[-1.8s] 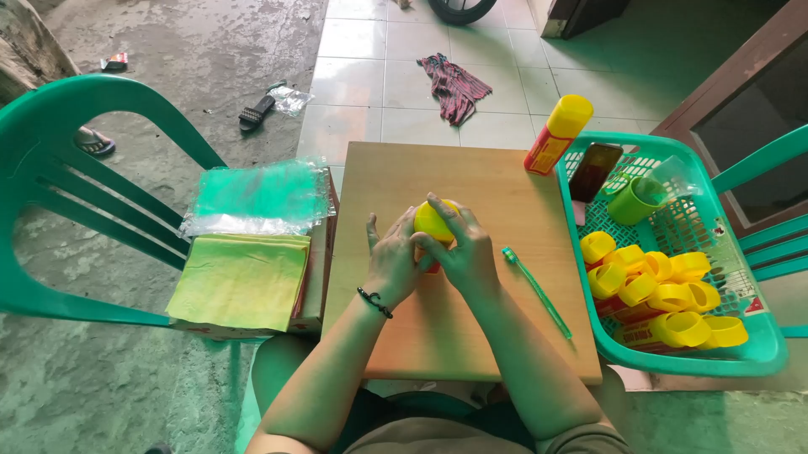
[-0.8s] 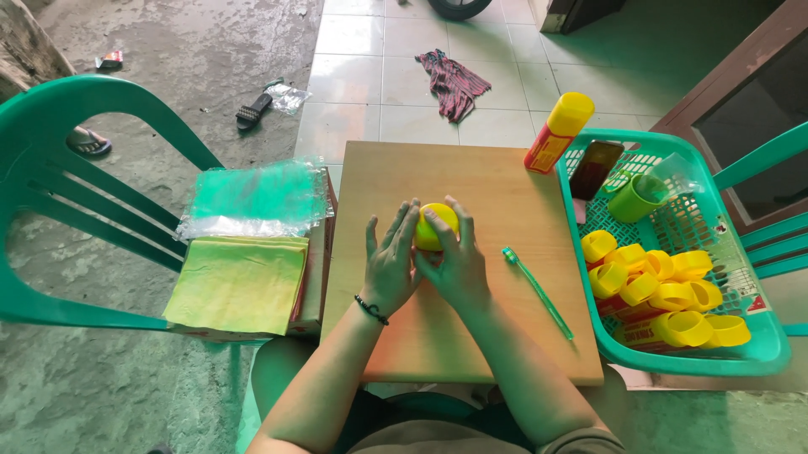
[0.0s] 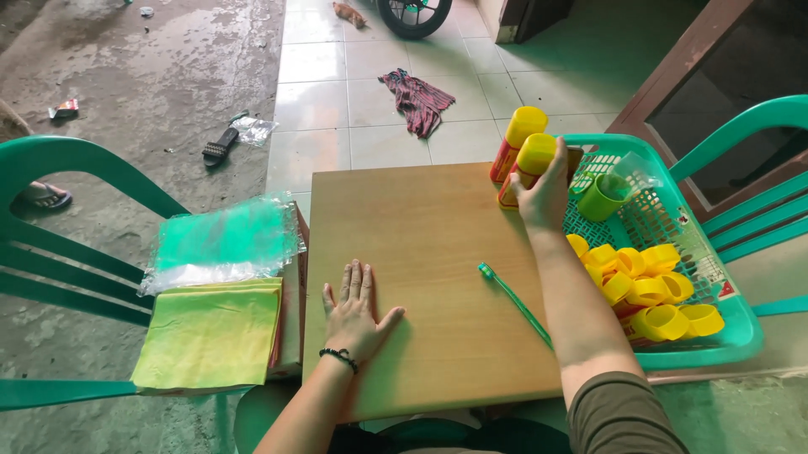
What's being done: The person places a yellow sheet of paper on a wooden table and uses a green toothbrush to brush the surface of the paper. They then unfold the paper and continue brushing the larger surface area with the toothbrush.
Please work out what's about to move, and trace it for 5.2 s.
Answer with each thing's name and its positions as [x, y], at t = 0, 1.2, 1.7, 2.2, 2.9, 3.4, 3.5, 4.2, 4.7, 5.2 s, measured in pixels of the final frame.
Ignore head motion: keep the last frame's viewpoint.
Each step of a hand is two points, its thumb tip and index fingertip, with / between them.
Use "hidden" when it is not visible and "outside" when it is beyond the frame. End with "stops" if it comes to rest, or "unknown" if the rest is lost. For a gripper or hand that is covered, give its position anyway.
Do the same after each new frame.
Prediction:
yellow sheet: [208, 337] [208, 337] [234, 338] [229, 342] [322, 323] [366, 340] [368, 346] [377, 343] stops
left hand: [404, 309]/[369, 269] [320, 322]/[281, 290] [196, 315]/[200, 287] [176, 310]/[178, 312] [349, 375]/[356, 368] [430, 400]/[424, 385] [426, 399]/[421, 373] [366, 351]/[335, 312] [371, 350]/[335, 313] [370, 345]/[339, 311]
right hand: [512, 176]/[563, 135] [332, 347]/[325, 302] [267, 308]/[264, 288] [274, 303]/[279, 296] [368, 268]/[349, 262] [400, 286]/[394, 281] [408, 277]/[407, 264] [548, 396]/[554, 420] [635, 393]/[630, 387] [649, 388]/[661, 396]

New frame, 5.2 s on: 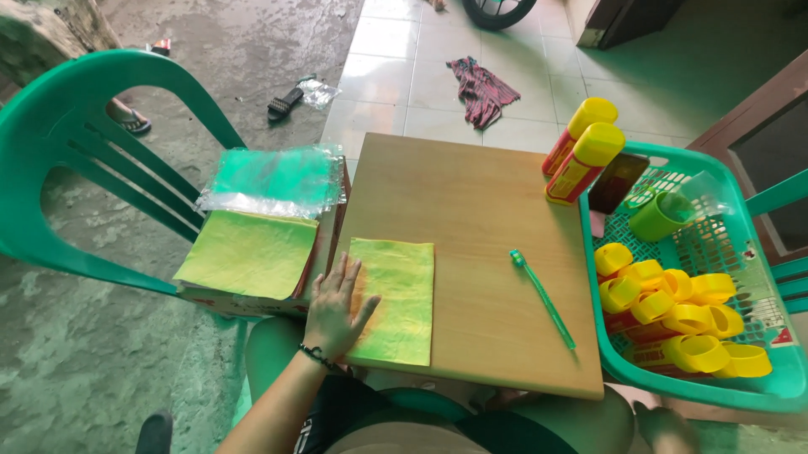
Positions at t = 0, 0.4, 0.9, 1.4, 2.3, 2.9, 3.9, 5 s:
green toothbrush: [544, 299] [544, 297] [422, 286] [445, 288] [423, 348] [429, 246] [404, 288] [450, 277]
left hand: [382, 299]/[360, 262] [369, 293]/[359, 263] [375, 297]/[364, 261] [373, 298]/[363, 259] [365, 292]/[364, 260] [364, 293]/[364, 260] [354, 290]/[354, 257] [369, 296]/[364, 262]
right hand: [660, 423]/[671, 435] [559, 318]/[575, 309] [432, 292]/[435, 286] [449, 289]/[456, 289] [431, 344]/[441, 340] [439, 256]/[442, 251] [412, 290]/[418, 286] [460, 285]/[465, 282]

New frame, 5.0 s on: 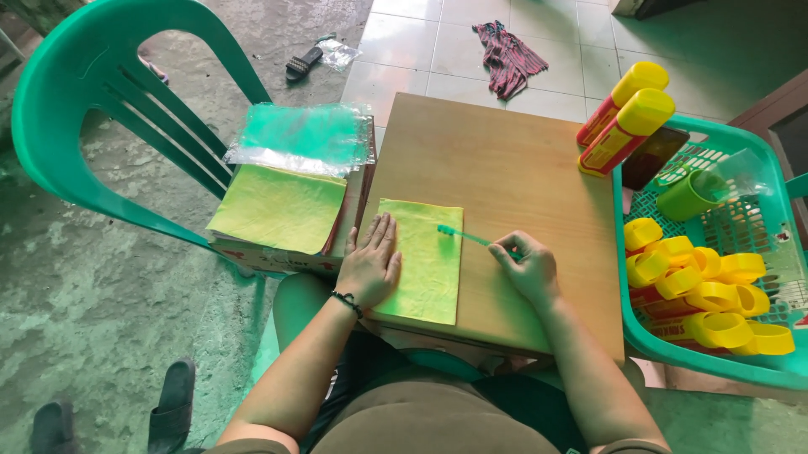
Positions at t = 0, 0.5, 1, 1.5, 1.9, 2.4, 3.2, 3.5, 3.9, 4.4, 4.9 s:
green toothbrush: [481, 241] [487, 313] [486, 247] [482, 264] [478, 270] [487, 222] [439, 267] [438, 303] [447, 298] [469, 250] [462, 265]
right hand: [491, 249]/[495, 247] [496, 312]/[503, 310] [498, 249]/[501, 247] [492, 268]/[497, 265] [488, 275]/[492, 272] [499, 233]/[504, 235] [453, 276]/[456, 274] [448, 301]/[456, 299] [459, 299]/[468, 296] [480, 256]/[483, 252] [473, 270]/[476, 265]

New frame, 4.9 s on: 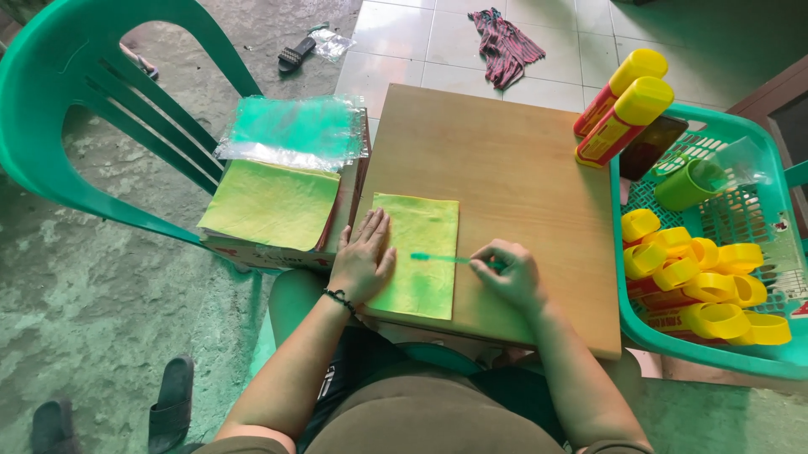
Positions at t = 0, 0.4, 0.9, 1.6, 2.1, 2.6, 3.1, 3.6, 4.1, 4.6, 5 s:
green toothbrush: [458, 260] [469, 216] [444, 235] [427, 224] [433, 225] [437, 304] [452, 315] [477, 228] [476, 260] [479, 289] [469, 215]
left hand: [395, 251]/[390, 218] [388, 252]/[390, 217] [380, 255]/[387, 213] [379, 259]/[385, 212] [372, 256]/[383, 211] [381, 250]/[386, 213] [398, 251]/[389, 218] stops
right hand: [470, 264]/[472, 259] [481, 224]/[483, 222] [458, 239]/[462, 238] [440, 227]/[447, 225] [445, 234]/[454, 234] [450, 307]/[459, 305] [465, 312]/[474, 308] [490, 236]/[493, 234] [486, 269]/[491, 265] [492, 294]/[495, 290] [482, 222]/[485, 219]

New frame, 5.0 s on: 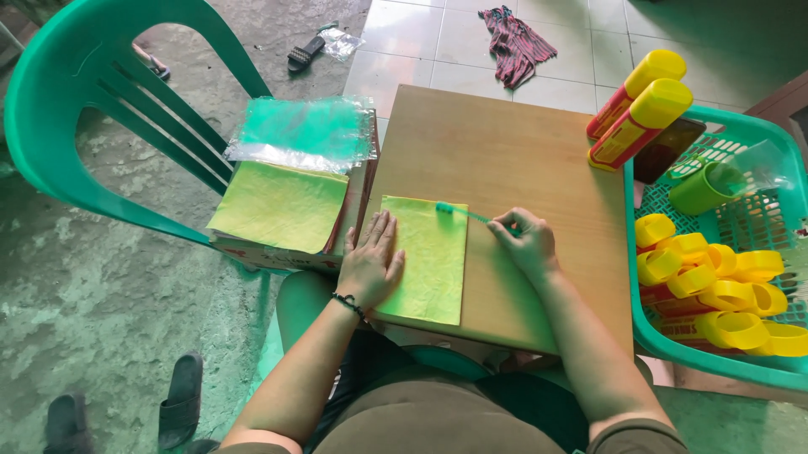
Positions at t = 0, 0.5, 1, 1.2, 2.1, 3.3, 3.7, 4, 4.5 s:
yellow sheet: [422, 260] [421, 260] [421, 259] [422, 260] [420, 258] [424, 260] [427, 259] [443, 257] [463, 263]
green toothbrush: [478, 218] [456, 232] [436, 235] [454, 213] [512, 208] [592, 258] stops
left hand: [404, 254]/[397, 220] [399, 255]/[396, 218] [390, 256]/[386, 215] [390, 256]/[384, 216] [388, 255]/[384, 218] [391, 247]/[399, 220] [411, 245]/[430, 214] [484, 240]/[499, 213] [543, 264]/[551, 237]
right hand: [491, 225]/[494, 222] [470, 239]/[475, 237] [456, 244]/[454, 236] [471, 228]/[472, 223] [520, 222]/[525, 219] [458, 312]/[451, 300] [428, 322]/[427, 286] [496, 314]/[499, 290] [536, 327]/[536, 310]

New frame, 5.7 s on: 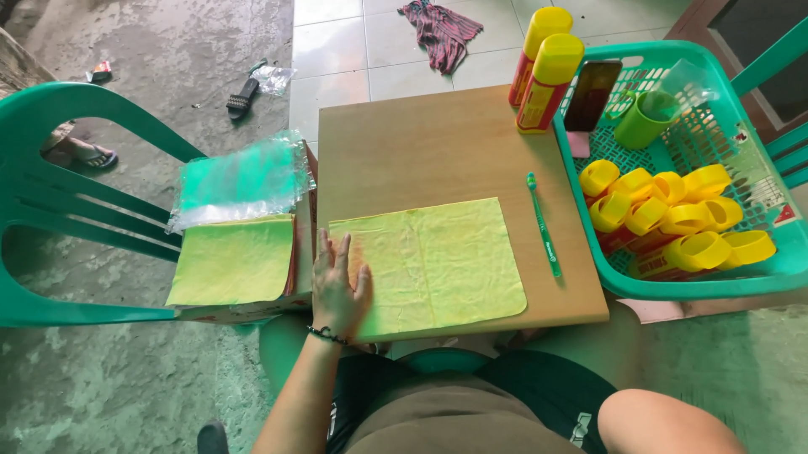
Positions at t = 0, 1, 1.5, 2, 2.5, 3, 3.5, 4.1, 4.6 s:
green toothbrush: [544, 226] [529, 217] [385, 253] [507, 233] [421, 263] [461, 249] [484, 236] [436, 270] [510, 263]
right hand: [654, 183]/[661, 139] [531, 231]/[533, 218] [402, 276]/[380, 252] [511, 258]/[503, 228] [441, 281]/[424, 259] [477, 277]/[460, 246] [493, 258]/[481, 233] [457, 292]/[438, 272] [518, 289]/[505, 260]

